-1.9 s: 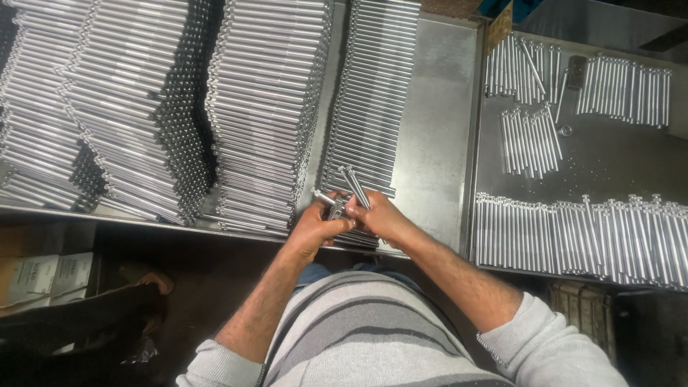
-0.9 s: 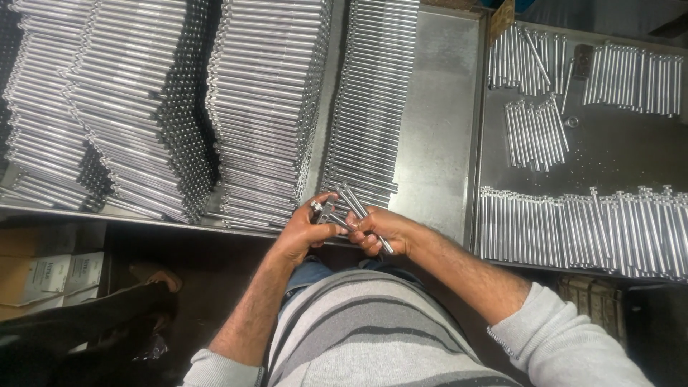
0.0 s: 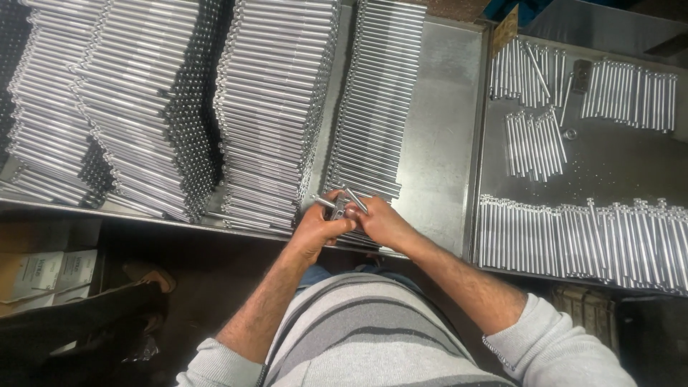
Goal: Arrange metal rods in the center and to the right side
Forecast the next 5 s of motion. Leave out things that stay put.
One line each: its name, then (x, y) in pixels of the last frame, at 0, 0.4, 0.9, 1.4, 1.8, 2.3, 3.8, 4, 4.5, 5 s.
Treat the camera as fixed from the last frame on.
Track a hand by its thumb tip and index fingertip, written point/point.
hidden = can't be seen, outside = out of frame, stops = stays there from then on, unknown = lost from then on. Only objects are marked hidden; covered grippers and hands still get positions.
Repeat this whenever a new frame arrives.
small metal gauge with holes: (338, 209) (323, 206) (329, 212) (319, 207) (341, 203) (338, 202) (338, 162) (342, 158) (366, 178) (374, 175)
bunch of metal rods: (356, 202) (359, 201) (365, 212) (362, 169) (342, 202) (358, 188) hidden hidden hidden hidden
left hand: (354, 224)/(344, 195) (343, 222)/(335, 193) (346, 232)/(342, 199) (337, 221)/(329, 191) (359, 222)/(350, 189) (359, 218)/(350, 185) (354, 156)/(346, 151) (357, 157)/(348, 148) (380, 196)/(376, 158) (388, 193)/(385, 157)
right hand: (351, 208)/(349, 219) (369, 212)/(363, 215) (350, 223)/(356, 226) (375, 175)/(373, 172) (352, 211)/(350, 218) (377, 200)/(368, 197) (399, 176)/(405, 156) (377, 186)/(367, 161) (386, 106)/(374, 86) (459, 196)/(463, 183)

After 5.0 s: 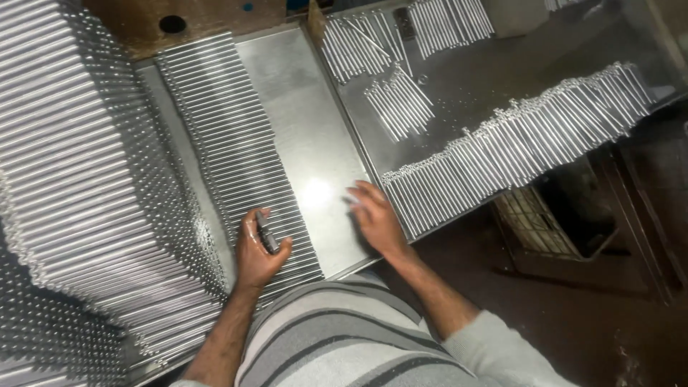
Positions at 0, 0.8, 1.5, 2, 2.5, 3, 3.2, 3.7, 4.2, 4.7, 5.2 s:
small metal gauge with holes: (265, 233) (266, 243) (265, 248) (268, 252) (263, 252) (231, 315) (249, 326) (256, 322) (248, 333) (237, 336) (255, 325)
bunch of metal rods: hidden (461, 170) (460, 150) (474, 150) (435, 171) (339, 203) (281, 248) (272, 270) (274, 284) (280, 281) (263, 272)
left hand: (290, 240)/(265, 210) (290, 246)/(263, 220) (290, 255)/(262, 228) (290, 259)/(264, 231) (287, 261)/(261, 233) (254, 311)/(226, 287) (233, 305)/(248, 288) (240, 298)/(258, 306) (220, 312)/(253, 303) (216, 314)/(239, 302) (230, 304)/(254, 301)
right hand: (354, 205)/(350, 191) (456, 191)/(480, 183) (453, 150)/(463, 147) (469, 155)/(476, 149) (447, 158)/(449, 146) (321, 219)/(318, 214) (292, 264)/(291, 257) (275, 297)/(278, 295) (284, 302)/(286, 300) (287, 305)/(295, 300) (278, 278)/(277, 278)

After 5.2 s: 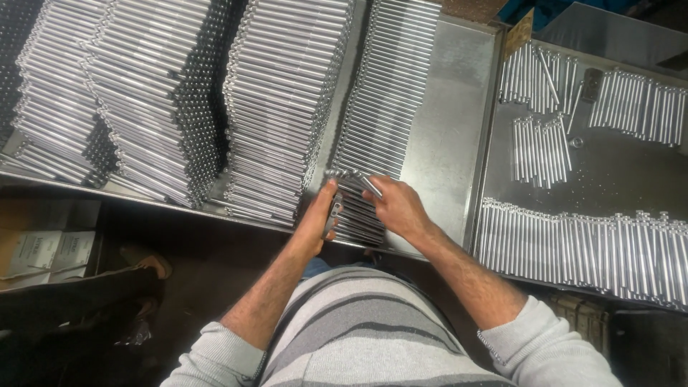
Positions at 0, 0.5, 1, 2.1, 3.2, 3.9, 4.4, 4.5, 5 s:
small metal gauge with holes: (333, 214) (335, 216) (362, 208) (342, 210) (330, 218) (325, 220) (334, 214) (332, 213) (321, 216)
bunch of metal rods: (359, 184) (360, 191) (380, 194) (364, 185) (363, 200) (358, 179) (370, 179) (363, 194) (357, 174)
left hand: (331, 182)/(342, 198) (343, 189)/(344, 206) (369, 236)/(361, 221) (333, 174)/(354, 190) (328, 182)/(339, 201) (321, 182)/(339, 200) (334, 177)/(343, 194) (330, 181)/(347, 192) (314, 181)/(335, 200)
right hand: (369, 195)/(368, 195) (353, 210)/(358, 216) (384, 206)/(383, 207) (383, 192)/(377, 186) (366, 213)/(371, 218) (367, 192)/(366, 185) (372, 200)/(370, 194) (363, 208)/(363, 206) (369, 188)/(364, 178)

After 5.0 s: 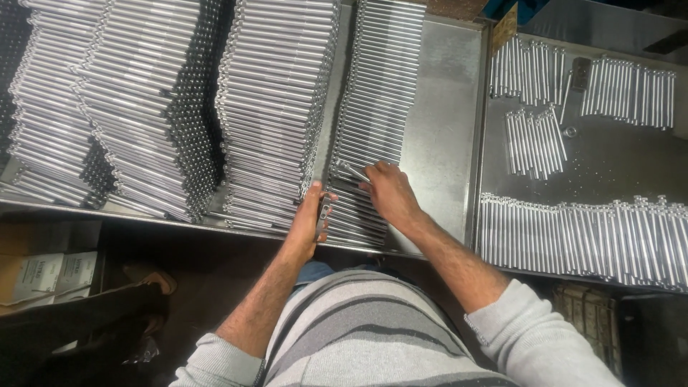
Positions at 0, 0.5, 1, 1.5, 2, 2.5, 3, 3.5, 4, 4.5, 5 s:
small metal gauge with holes: (324, 215) (335, 214) (331, 215) (322, 216) (341, 217) (341, 220) (318, 214) (331, 221) (323, 208) (340, 172) (351, 140)
bunch of metal rods: (356, 173) (354, 186) (353, 196) (359, 175) (348, 205) (345, 209) (360, 219) (349, 217) (367, 169) hidden hidden
left hand: (315, 181)/(336, 199) (333, 179)/(345, 197) (320, 177)/(342, 195) (305, 181)/(337, 199) (343, 189)/(349, 205) (341, 201)/(349, 210) (317, 185)/(340, 197) (337, 198)/(352, 204) (325, 183)/(333, 182) (354, 167)/(346, 158) (368, 136)/(356, 124)
right hand: (368, 185)/(363, 177) (368, 198)/(358, 201) (367, 201)/(358, 203) (371, 180)/(369, 175) (351, 206)/(349, 217) (347, 213)/(354, 226) (369, 216)/(372, 230) (356, 220)/(355, 232) (380, 186)/(371, 176) (388, 188)/(400, 166) (383, 136)/(374, 116)

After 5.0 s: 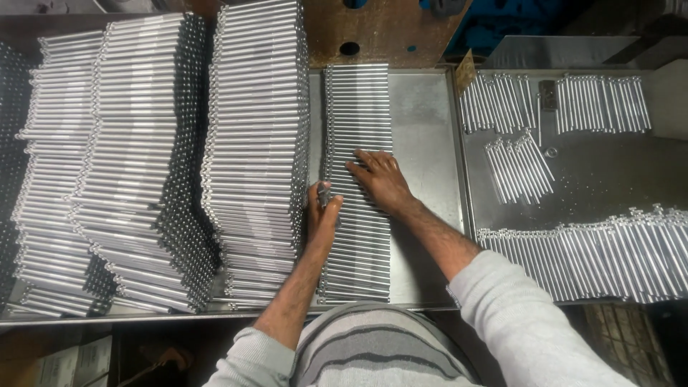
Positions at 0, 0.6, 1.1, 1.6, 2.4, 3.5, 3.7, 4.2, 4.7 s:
small metal gauge with holes: (325, 197) (332, 152) (332, 177) (354, 222) (354, 223) (332, 236) (329, 234) (335, 230) (336, 233)
left hand: (340, 191)/(328, 179) (346, 140)/(334, 147) (350, 170)/(329, 167) (373, 230)/(356, 201) (370, 234)/(359, 206) (353, 242)/(341, 214) (349, 242)/(337, 214) (353, 243)/(340, 213) (356, 245)/(343, 215)
right hand: (359, 181)/(346, 165) (421, 144)/(399, 140) (426, 184)/(409, 177) (583, 287)/(617, 286) outside (498, 261)/(564, 253) (494, 266)/(538, 254) (500, 264)/(541, 255) (497, 269)/(514, 253)

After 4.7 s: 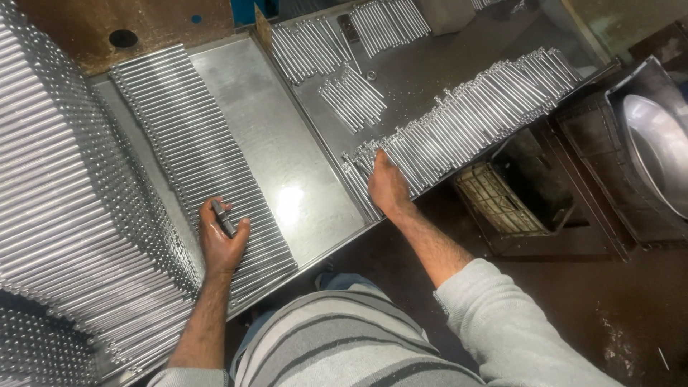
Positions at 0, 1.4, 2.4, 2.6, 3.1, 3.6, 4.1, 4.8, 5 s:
small metal gauge with holes: (224, 218) (208, 249) (249, 285) (244, 278) (247, 299) (263, 276) (249, 294) (266, 275) (263, 281)
bunch of metal rods: (387, 170) (415, 157) (259, 233) (264, 237) (268, 229) (263, 245) stops
left hand: (248, 220)/(221, 199) (210, 247)/(196, 230) (217, 261)/(243, 262) (224, 262)/(247, 262) (215, 282)/(247, 272) (242, 255)/(254, 262) (219, 272)/(246, 273) (250, 254)/(263, 263) (248, 261)/(263, 270)
right hand: (371, 181)/(377, 162) (396, 158)/(391, 153) (274, 244)/(270, 243) (275, 251)/(277, 251) (284, 240)/(285, 241) (268, 263)/(278, 263) (273, 252)/(278, 253) (267, 256)/(276, 257) (273, 267)/(279, 266)

